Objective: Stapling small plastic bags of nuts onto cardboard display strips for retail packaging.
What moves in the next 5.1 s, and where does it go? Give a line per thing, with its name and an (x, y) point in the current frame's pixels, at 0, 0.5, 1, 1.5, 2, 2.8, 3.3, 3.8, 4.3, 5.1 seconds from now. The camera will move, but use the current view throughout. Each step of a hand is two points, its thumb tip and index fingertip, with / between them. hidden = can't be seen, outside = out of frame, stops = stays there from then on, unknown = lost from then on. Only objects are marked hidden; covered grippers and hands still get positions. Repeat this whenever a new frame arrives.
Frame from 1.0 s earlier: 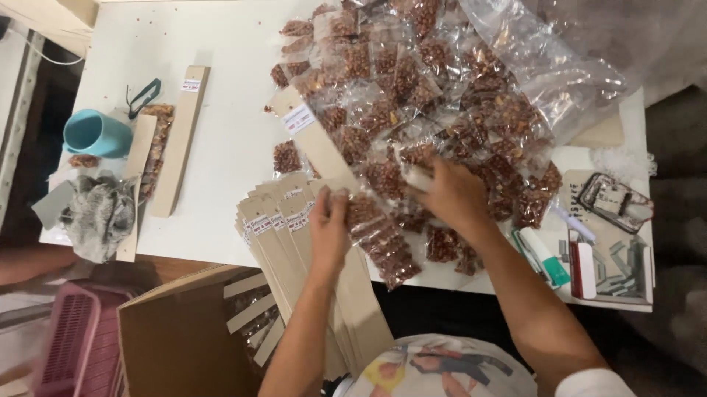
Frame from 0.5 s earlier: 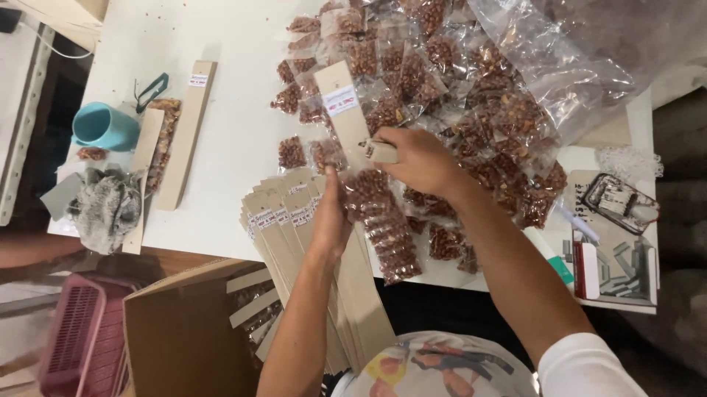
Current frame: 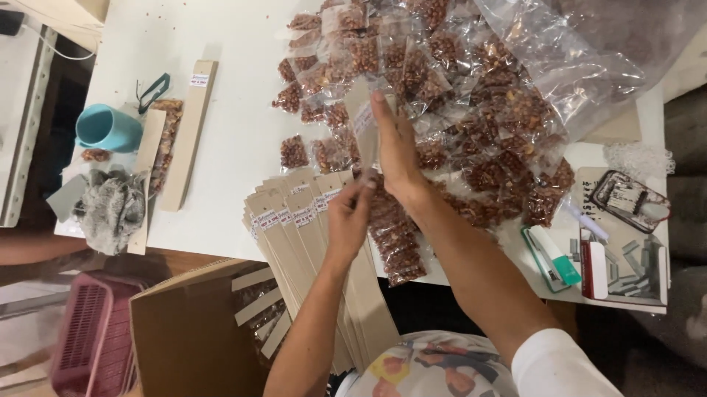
cardboard display strip filled with nut bags: (379, 185) (362, 192) (371, 191) (357, 201) (370, 200) (187, 296) (245, 332) hidden hidden hidden
small cream stapler: (384, 116) (389, 143) (393, 115) (395, 128) (361, 133) (425, 131) (462, 184) (455, 83) (470, 43) (353, 140)
left hand: (376, 184)/(382, 193) (343, 174)/(338, 172) (354, 168)/(363, 195) (337, 170)/(323, 171) (337, 157)/(346, 153) (170, 314)/(190, 318) (171, 316)/(194, 302) (341, 300)/(328, 269) (411, 314)/(375, 260) (339, 315)/(319, 300)
right hand: (375, 99)/(355, 116) (396, 120)/(394, 122) (378, 107)/(368, 116) (381, 141)/(398, 138) (349, 150)/(357, 137) (426, 194)/(378, 146) (450, 159)/(445, 171) (450, 89)/(465, 71) (460, 55)/(464, 18) (380, 134)/(357, 120)

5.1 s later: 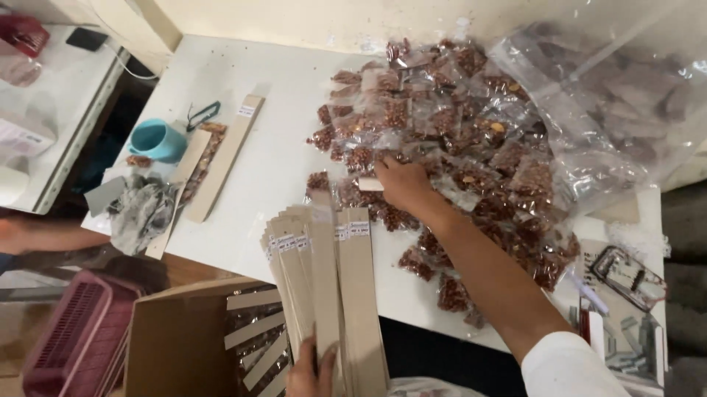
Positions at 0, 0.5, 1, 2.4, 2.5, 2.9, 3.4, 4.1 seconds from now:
small cream stapler: (373, 184) (454, 218) (404, 238) (433, 206) (449, 213) (426, 221) (422, 201) (466, 211)
long labelled cardboard strip: (325, 276) (283, 196) (327, 136) (389, 147) (353, 145) (381, 150) (394, 140) (348, 147)
small clear bag of nuts: hidden hidden (398, 257) (405, 262) (388, 258) (390, 258) (400, 251) (383, 259)
small clear bag of nuts: hidden hidden hidden hidden hidden (404, 246) (405, 244) (383, 252)
left hand: (335, 350)/(317, 331) (320, 279)/(309, 259) (358, 228)/(361, 221) (388, 254)/(389, 252) (375, 245)/(373, 254) (380, 225)/(394, 230) (387, 236)/(394, 251) (368, 233)/(360, 226)
right hand: (399, 182)/(380, 167) (451, 227)/(453, 201) (381, 257)/(389, 242) (404, 203)/(407, 207) (463, 209)/(462, 188) (410, 228)/(416, 223) (409, 156)/(398, 170) (437, 222)/(437, 230)

